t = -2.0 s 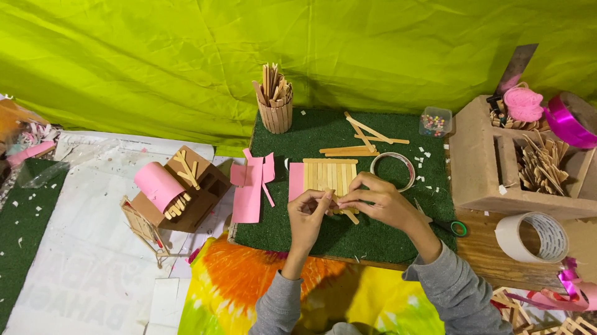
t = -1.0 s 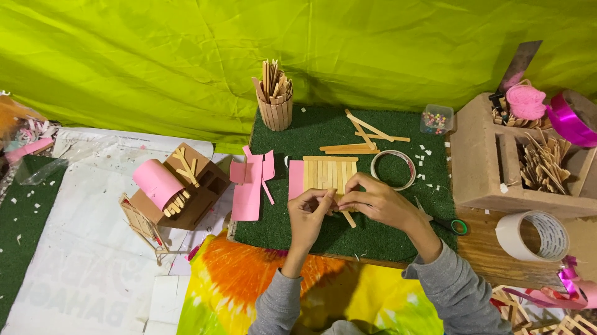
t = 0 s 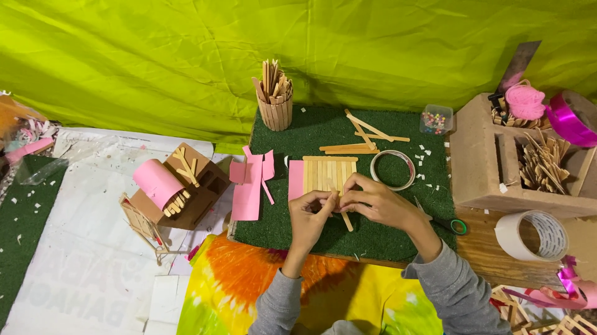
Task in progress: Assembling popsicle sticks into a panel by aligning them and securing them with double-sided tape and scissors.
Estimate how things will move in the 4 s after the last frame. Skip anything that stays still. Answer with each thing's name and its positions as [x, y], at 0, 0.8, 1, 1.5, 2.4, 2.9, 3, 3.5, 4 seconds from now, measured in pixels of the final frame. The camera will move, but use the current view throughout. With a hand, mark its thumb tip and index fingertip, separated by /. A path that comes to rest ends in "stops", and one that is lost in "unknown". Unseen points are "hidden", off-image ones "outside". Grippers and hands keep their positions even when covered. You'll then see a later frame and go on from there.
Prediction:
wooden popsicle stick: [342, 211] [344, 209] [343, 210] [344, 208] [337, 201] [323, 199] [328, 200] [330, 203] [331, 205]
left hand: [336, 194]/[338, 196] [332, 192]/[334, 195] [333, 193]/[334, 195] [331, 191]/[333, 194] [321, 189]/[321, 189] [297, 202]/[295, 192] [299, 206]/[298, 198] [301, 206]/[297, 199] [306, 213]/[301, 203]
right hand: [345, 208]/[343, 207] [347, 203]/[345, 205] [347, 206]/[344, 205] [355, 197]/[350, 201] [351, 219]/[346, 215] [352, 202]/[346, 199] [356, 200]/[356, 193] [358, 204]/[363, 196] [359, 210]/[365, 198]

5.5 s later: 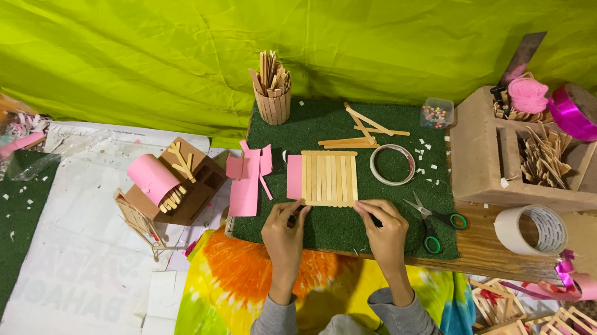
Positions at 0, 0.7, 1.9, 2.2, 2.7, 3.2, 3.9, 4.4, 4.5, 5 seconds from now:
left hand: [308, 208]/[301, 199] [309, 209]/[301, 200] [310, 209]/[302, 200] [309, 210]/[301, 201] [306, 207]/[301, 202] [303, 209]/[299, 202] [306, 201]/[299, 198] [331, 222]/[327, 200] [329, 222]/[326, 201] [307, 212]/[305, 198]
right hand: [358, 212]/[357, 202] [358, 213]/[357, 202] [350, 211]/[350, 202] [350, 212]/[350, 202] [350, 213]/[351, 204] [351, 214]/[349, 203] [350, 209]/[350, 203] [336, 220]/[332, 201] [335, 220]/[332, 201] [355, 217]/[352, 203]

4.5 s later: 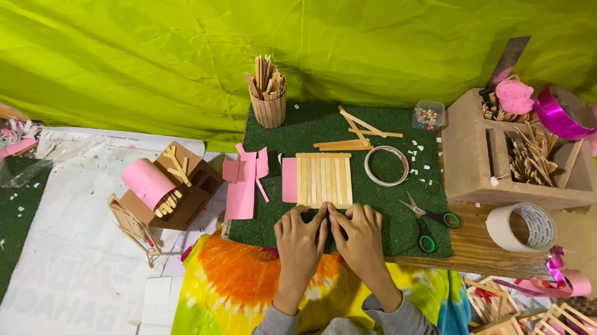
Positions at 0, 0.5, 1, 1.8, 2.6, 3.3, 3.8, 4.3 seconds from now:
left hand: [325, 222]/[322, 202] [303, 214]/[301, 200] [324, 222]/[321, 202] [320, 219]/[320, 197] [306, 219]/[298, 200] stops
right hand: [331, 221]/[328, 202] [351, 217]/[348, 204] [332, 220]/[329, 203] [336, 215]/[334, 200] [344, 212]/[343, 206] [336, 207]/[356, 189] [326, 203]/[350, 186] [334, 203]/[350, 185]

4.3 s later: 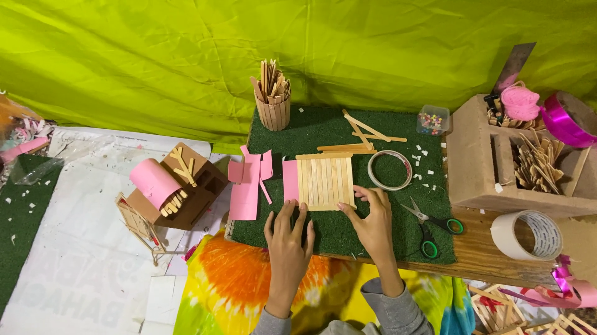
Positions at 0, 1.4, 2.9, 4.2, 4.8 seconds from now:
wooden popsicle stick: [327, 207] [327, 206] [321, 161] [314, 158] [334, 164]
popsicle stick panel with pink paper backing: [325, 181] [324, 182] [333, 189] [327, 185] [336, 194]
black and green scissors: [425, 219] [425, 219] [432, 222] [442, 229] [416, 211]
left hand: [310, 224]/[303, 204] [307, 206]/[290, 181] [307, 180]/[318, 176] [318, 191]/[317, 181] [317, 189]/[321, 184]
right hand: [339, 207]/[355, 189] [343, 201]/[355, 179] [435, 253]/[454, 226] [425, 244]/[429, 231] [378, 219]/[396, 206]

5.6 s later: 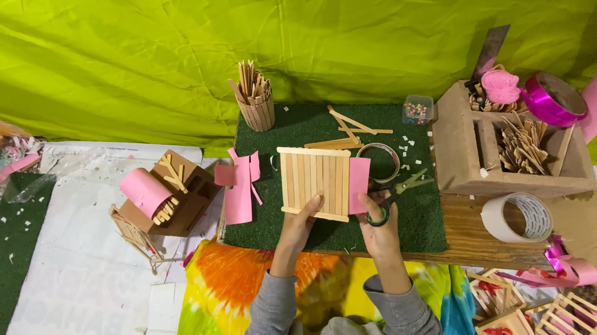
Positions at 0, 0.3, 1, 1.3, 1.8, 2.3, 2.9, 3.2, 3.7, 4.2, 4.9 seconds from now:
wooden popsicle stick: [313, 152] [326, 157] [326, 154] [295, 144] [294, 145] [302, 150] [299, 155] stops
popsicle stick panel with pink paper backing: [314, 184] [325, 189] [324, 187] [301, 175] [302, 178] [308, 185] [306, 189] stops
black and green scissors: [394, 193] [393, 185] [385, 181] [374, 193] [354, 237] [352, 234] stops
left hand: [318, 200]/[306, 184] [325, 204]/[319, 194] [331, 208]/[328, 196] [312, 195]/[307, 188] [319, 205]/[312, 186] [325, 213]/[319, 195] [325, 219]/[320, 201] stops
right hand: [361, 197]/[371, 178] [370, 187]/[371, 170] [363, 194]/[359, 180] [359, 210]/[352, 195] [346, 255]/[345, 229] [355, 259]/[337, 241] [358, 261]/[335, 247] [356, 258]/[336, 248] [352, 256]/[337, 245] [349, 256]/[338, 242] [353, 256]/[337, 249]

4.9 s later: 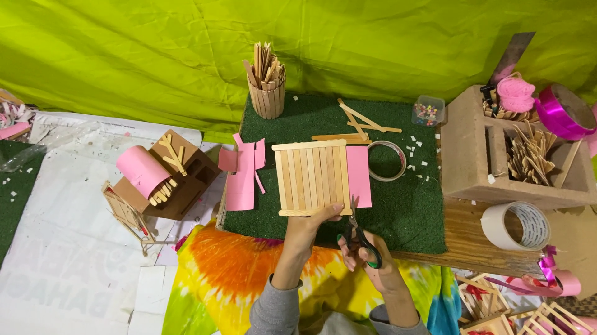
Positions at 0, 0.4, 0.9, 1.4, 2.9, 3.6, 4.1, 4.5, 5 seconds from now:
wooden popsicle stick: [309, 144] [309, 145] [306, 144] [309, 144] [319, 148] [323, 151] [327, 153] stops
popsicle stick panel with pink paper backing: [312, 178] [313, 178] [310, 178] [312, 178] [319, 183] [323, 185] stops
left hand: [337, 207]/[332, 191] [338, 208]/[331, 190] [336, 207]/[330, 192] [337, 207]/[332, 194] [342, 217]/[337, 201] [343, 219]/[339, 205] [346, 225]/[340, 203] stops
right hand: [360, 250]/[341, 241] [361, 249]/[341, 242] [356, 249]/[343, 245] [356, 249]/[342, 247] [359, 249]/[346, 247] [363, 247]/[350, 247] [369, 248]/[358, 248] [366, 248]/[356, 247] [364, 244]/[351, 241]

